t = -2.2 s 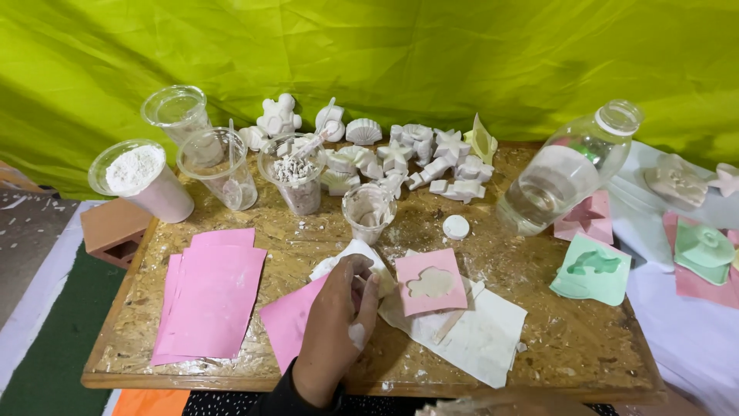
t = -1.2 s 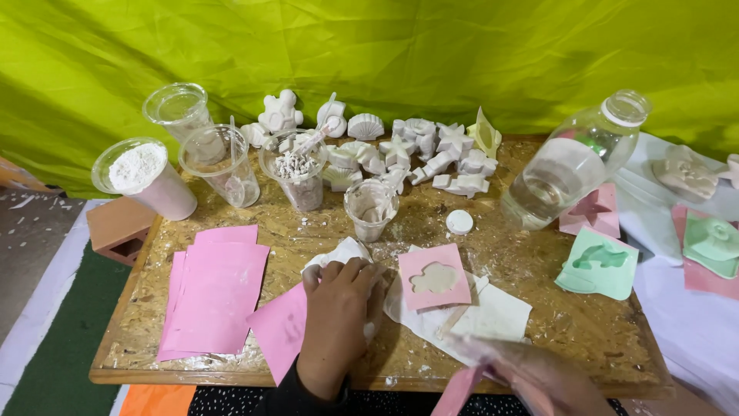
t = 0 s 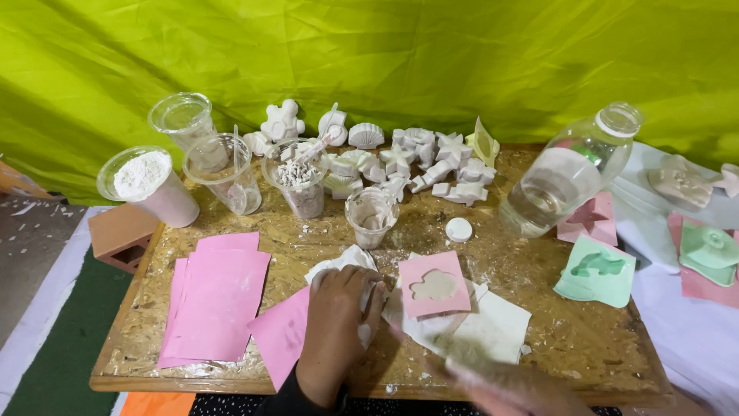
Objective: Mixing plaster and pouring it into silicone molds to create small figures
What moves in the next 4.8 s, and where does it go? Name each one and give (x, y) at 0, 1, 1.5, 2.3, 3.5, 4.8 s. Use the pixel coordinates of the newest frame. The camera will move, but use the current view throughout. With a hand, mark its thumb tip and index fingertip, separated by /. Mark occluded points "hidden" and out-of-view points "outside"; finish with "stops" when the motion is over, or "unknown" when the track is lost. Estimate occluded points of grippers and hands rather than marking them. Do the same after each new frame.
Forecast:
pink paper sheet: (421, 361) (472, 377) (502, 281) (447, 409) hidden hidden
right hand: (455, 352)/(424, 342) (500, 410)/(483, 340) (541, 329)/(539, 274) (474, 370)/(462, 319) (515, 394)/(497, 334) (529, 346)/(510, 312)

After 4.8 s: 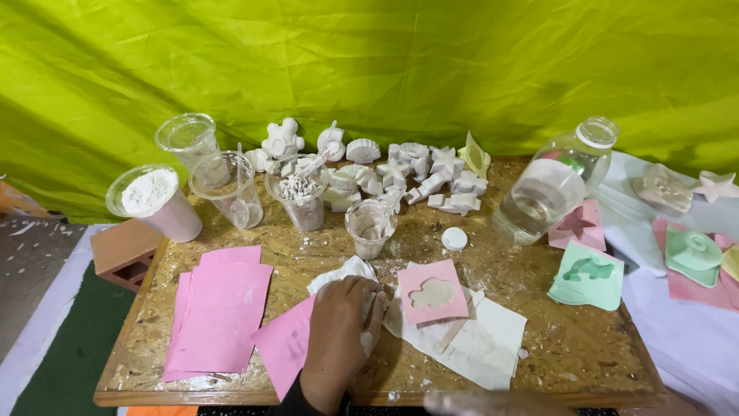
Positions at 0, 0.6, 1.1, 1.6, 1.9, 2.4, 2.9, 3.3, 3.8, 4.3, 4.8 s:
pink paper sheet: hidden (526, 282) (459, 346) (397, 406) (516, 281) (412, 377) outside (399, 391) (432, 356) (470, 316) (516, 291)
right hand: (522, 349)/(503, 317) (540, 352)/(528, 292) (508, 359)/(492, 305) (486, 381)/(448, 383) (533, 340)/(524, 281) (472, 388)/(471, 365) (476, 362)/(469, 329) (464, 415)/(429, 387) (528, 323)/(524, 273) (512, 349)/(511, 301) (524, 339)/(524, 285)

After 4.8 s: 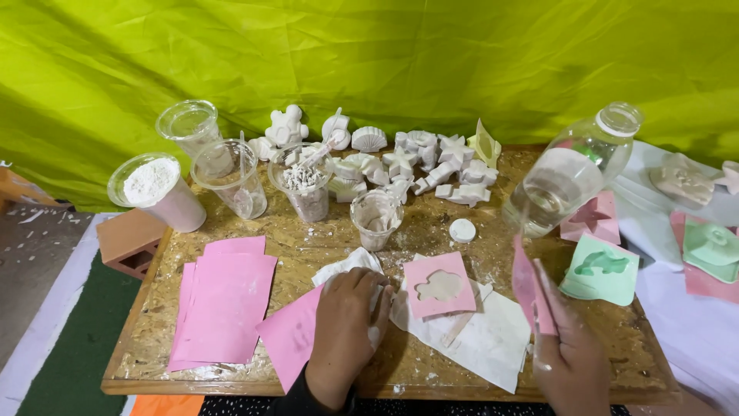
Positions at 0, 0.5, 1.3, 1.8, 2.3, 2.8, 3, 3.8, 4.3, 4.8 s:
pink paper sheet: (528, 287) (482, 327) (502, 291) (413, 362) (400, 388) (545, 327) (543, 285) (544, 285) (509, 317) (409, 398)
right hand: (535, 336)/(536, 280) (518, 369)/(491, 327) (525, 358)/(510, 297) (487, 380)/(468, 369) (470, 402)/(439, 361) (580, 353)/(564, 303) (583, 333)/(579, 283) (545, 322)/(546, 279) (534, 355)/(529, 312) outside/(473, 371)

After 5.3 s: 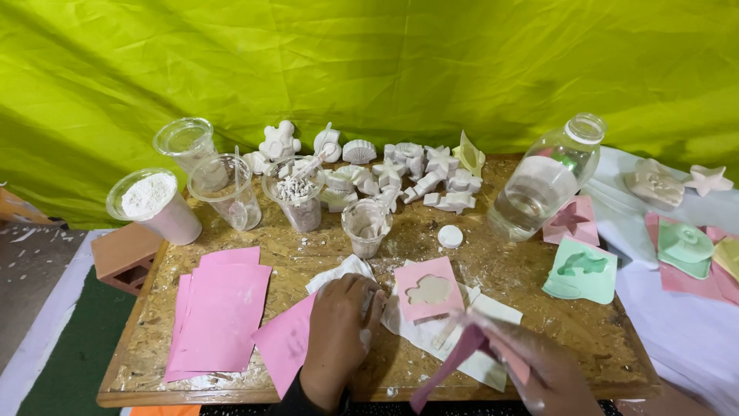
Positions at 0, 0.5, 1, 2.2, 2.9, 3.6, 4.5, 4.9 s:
pink paper sheet: (462, 352) (493, 274) (508, 291) (471, 355) stops
pink silicone mold filled with plaster: (428, 289) (428, 289) (428, 289) (428, 288) (429, 290) (438, 281) (515, 259) (514, 260)
left hand: (380, 295)/(377, 294) (380, 295)/(378, 294) (380, 295)/(378, 293) (397, 306)/(395, 285) (401, 309)/(397, 278) (401, 291)/(395, 267) (492, 256)/(489, 247) (480, 260)/(474, 255)
right hand: (508, 364)/(486, 322) (531, 321)/(524, 275) (521, 339)/(514, 279) (483, 302)/(485, 268) (463, 300)/(471, 263) (469, 298)/(493, 255) (536, 275)/(553, 245) (535, 275)/(563, 245)

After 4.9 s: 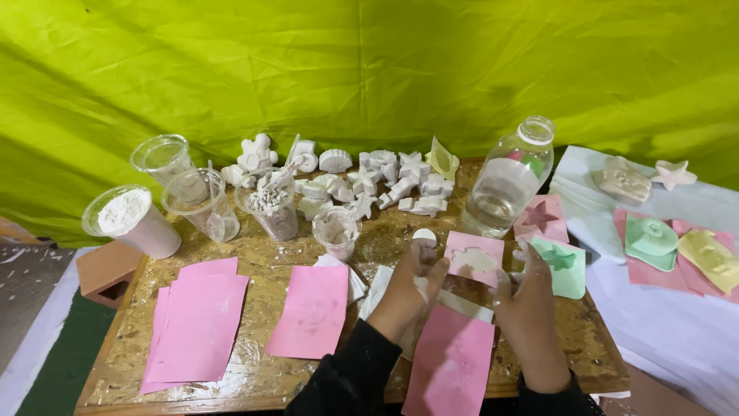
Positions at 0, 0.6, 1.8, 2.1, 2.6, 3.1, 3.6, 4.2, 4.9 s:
pink silicone mold filled with plaster: (473, 259) (443, 252) stops
plastic cup of plaster powder: (132, 221) (132, 221) (126, 223) (126, 226) (108, 230) (208, 230) (303, 231) (290, 236) (289, 233)
clear plastic spoon: (212, 198) (212, 198) (207, 192) (201, 186) (237, 132) (389, 165) (344, 185) (328, 198) (326, 194)
left hand: (446, 261)/(442, 256) (173, 230)/(125, 231) (157, 212)/(94, 204) (156, 209)/(96, 206) (148, 210)/(74, 209) (234, 240)/(198, 191) (324, 258)/(299, 200) (307, 266)/(277, 204) (306, 266)/(278, 204)
right hand: (501, 273)/(528, 243) (418, 389)/(427, 312) (209, 175)/(214, 158) (199, 170)/(204, 158) (274, 99)/(277, 97) (489, 133)/(490, 141) (362, 172)/(377, 152) (325, 181)/(331, 168) (347, 155)/(355, 152)

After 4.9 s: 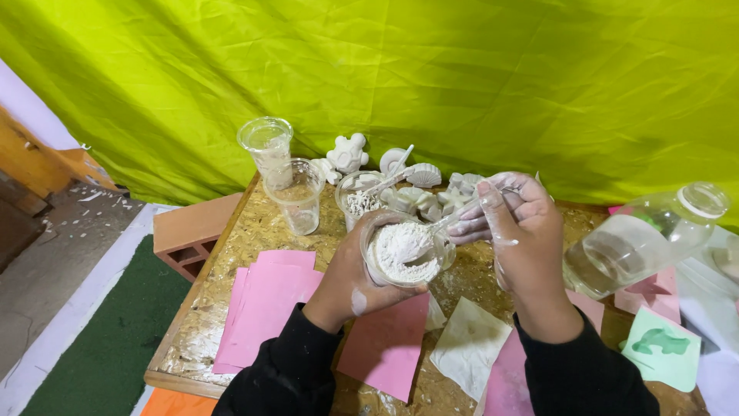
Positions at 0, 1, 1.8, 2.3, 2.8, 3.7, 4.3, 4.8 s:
plastic cup of plaster powder: (402, 252) (378, 234) (382, 237) (389, 243) (396, 247) (387, 242) (372, 234) (375, 234)
clear plastic spoon: (448, 220) (483, 205) (461, 217) (458, 219) (439, 231) (480, 199) (467, 213) (455, 224)
left hand: (421, 293)/(399, 220) (403, 266)/(373, 206) (402, 271)/(371, 207) (411, 275)/(384, 209) (421, 282)/(394, 212) (412, 273)/(382, 209) (400, 263)/(360, 203) (403, 265)/(361, 202)
right hand: (484, 185)/(488, 183) (514, 167)/(517, 170) (479, 210)/(482, 191) (509, 213)/(525, 199) (456, 221)/(462, 214) (530, 163)/(528, 171) (485, 192)/(492, 185) (464, 215)/(464, 199)

